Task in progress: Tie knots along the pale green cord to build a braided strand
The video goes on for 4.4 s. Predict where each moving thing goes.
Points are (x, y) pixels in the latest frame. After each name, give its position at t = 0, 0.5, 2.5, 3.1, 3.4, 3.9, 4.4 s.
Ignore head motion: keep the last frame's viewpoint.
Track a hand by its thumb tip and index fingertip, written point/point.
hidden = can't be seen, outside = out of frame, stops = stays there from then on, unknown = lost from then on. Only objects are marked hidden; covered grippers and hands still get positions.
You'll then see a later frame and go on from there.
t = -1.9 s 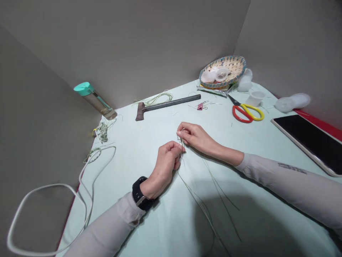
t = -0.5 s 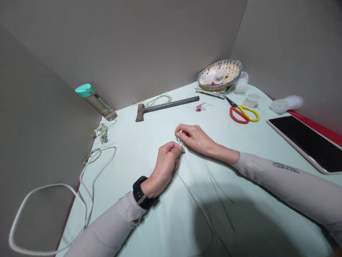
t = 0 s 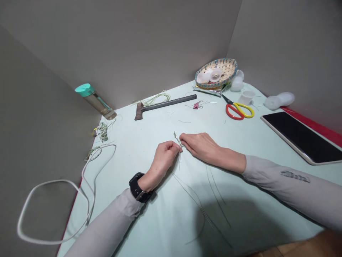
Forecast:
left hand: (182, 142)/(181, 150) (180, 168)/(181, 175) (180, 181)/(190, 170) (172, 168)/(181, 158) (172, 170)/(183, 160) (175, 172)/(185, 163) (175, 181)/(186, 170)
right hand: (181, 150)/(180, 143) (205, 173)/(203, 177) unknown

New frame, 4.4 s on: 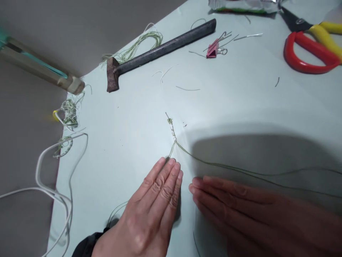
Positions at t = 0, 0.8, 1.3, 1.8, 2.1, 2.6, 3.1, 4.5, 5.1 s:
left hand: (166, 205)/(185, 182) outside unknown
right hand: (227, 230)/(197, 212) outside outside (222, 218)/(201, 207) outside/(203, 226) outside/(208, 229) (245, 217)/(217, 205) (198, 155)/(218, 168) (192, 160)/(194, 168)

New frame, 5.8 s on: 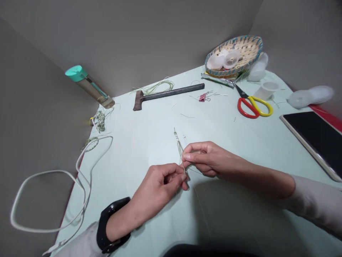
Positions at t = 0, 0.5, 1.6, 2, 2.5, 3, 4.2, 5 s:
left hand: (187, 174)/(189, 188) (177, 163)/(180, 163) (159, 155)/(167, 152) (182, 159)/(185, 158) (182, 160)/(184, 157) (181, 159)/(182, 157) (177, 160)/(184, 164) (180, 158)/(182, 165)
right hand: (181, 156)/(187, 161) (182, 156)/(188, 164) (183, 158)/(187, 166) (182, 156)/(186, 167) (181, 158)/(186, 167) (184, 163)/(179, 162) (217, 138)/(210, 137) (185, 157)/(187, 163)

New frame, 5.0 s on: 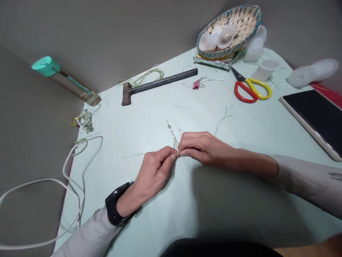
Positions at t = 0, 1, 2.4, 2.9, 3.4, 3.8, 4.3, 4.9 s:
left hand: (175, 154)/(178, 161) (176, 156)/(178, 166) (174, 154)/(174, 164) (170, 152)/(173, 150) (150, 137)/(152, 134) (174, 167)/(177, 172) (178, 162)/(177, 170) (178, 164)/(183, 173)
right hand: (180, 152)/(183, 158) (180, 153)/(174, 152) (180, 154)/(183, 161) (188, 152)/(182, 161) (182, 154)/(183, 161) (179, 153)/(179, 159) (179, 152)/(178, 158) (183, 156)/(182, 163)

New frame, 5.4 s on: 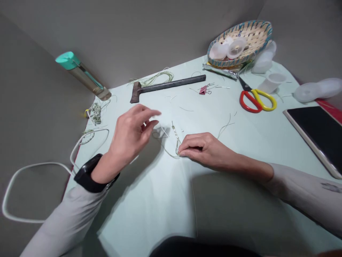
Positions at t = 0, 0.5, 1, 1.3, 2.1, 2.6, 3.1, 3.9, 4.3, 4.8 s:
left hand: (155, 124)/(160, 123) (180, 153)/(180, 144) (172, 148)/(181, 149) (176, 149)/(179, 153) (174, 149)/(177, 153) (165, 147)/(164, 146) (176, 153)/(177, 145) (158, 165)/(156, 174) (151, 146)/(151, 151) (153, 127)/(154, 130)
right hand: (180, 152)/(179, 157) (181, 149)/(180, 154) (182, 149)/(181, 154) (182, 149)/(181, 154) (181, 151)/(179, 157) (180, 150)/(180, 156) (181, 151)/(180, 157) (181, 152)/(180, 158) (181, 154)/(181, 161) (184, 156)/(186, 166)

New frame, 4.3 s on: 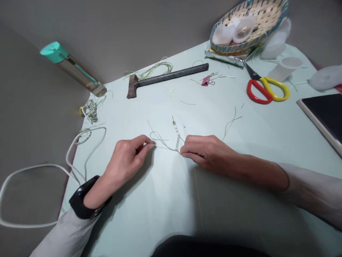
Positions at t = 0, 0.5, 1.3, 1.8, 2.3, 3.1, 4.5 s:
left hand: (151, 144)/(151, 149) (152, 124)/(154, 127) (147, 121)/(148, 124) (140, 169)/(137, 179) (183, 158)/(187, 155) (180, 155)/(186, 161) (179, 156)/(183, 161)
right hand: (184, 152)/(184, 159) (187, 153)/(189, 164) (185, 156)/(188, 165) (184, 155)/(185, 163) (184, 155)/(184, 163) (193, 128)/(189, 133) unknown

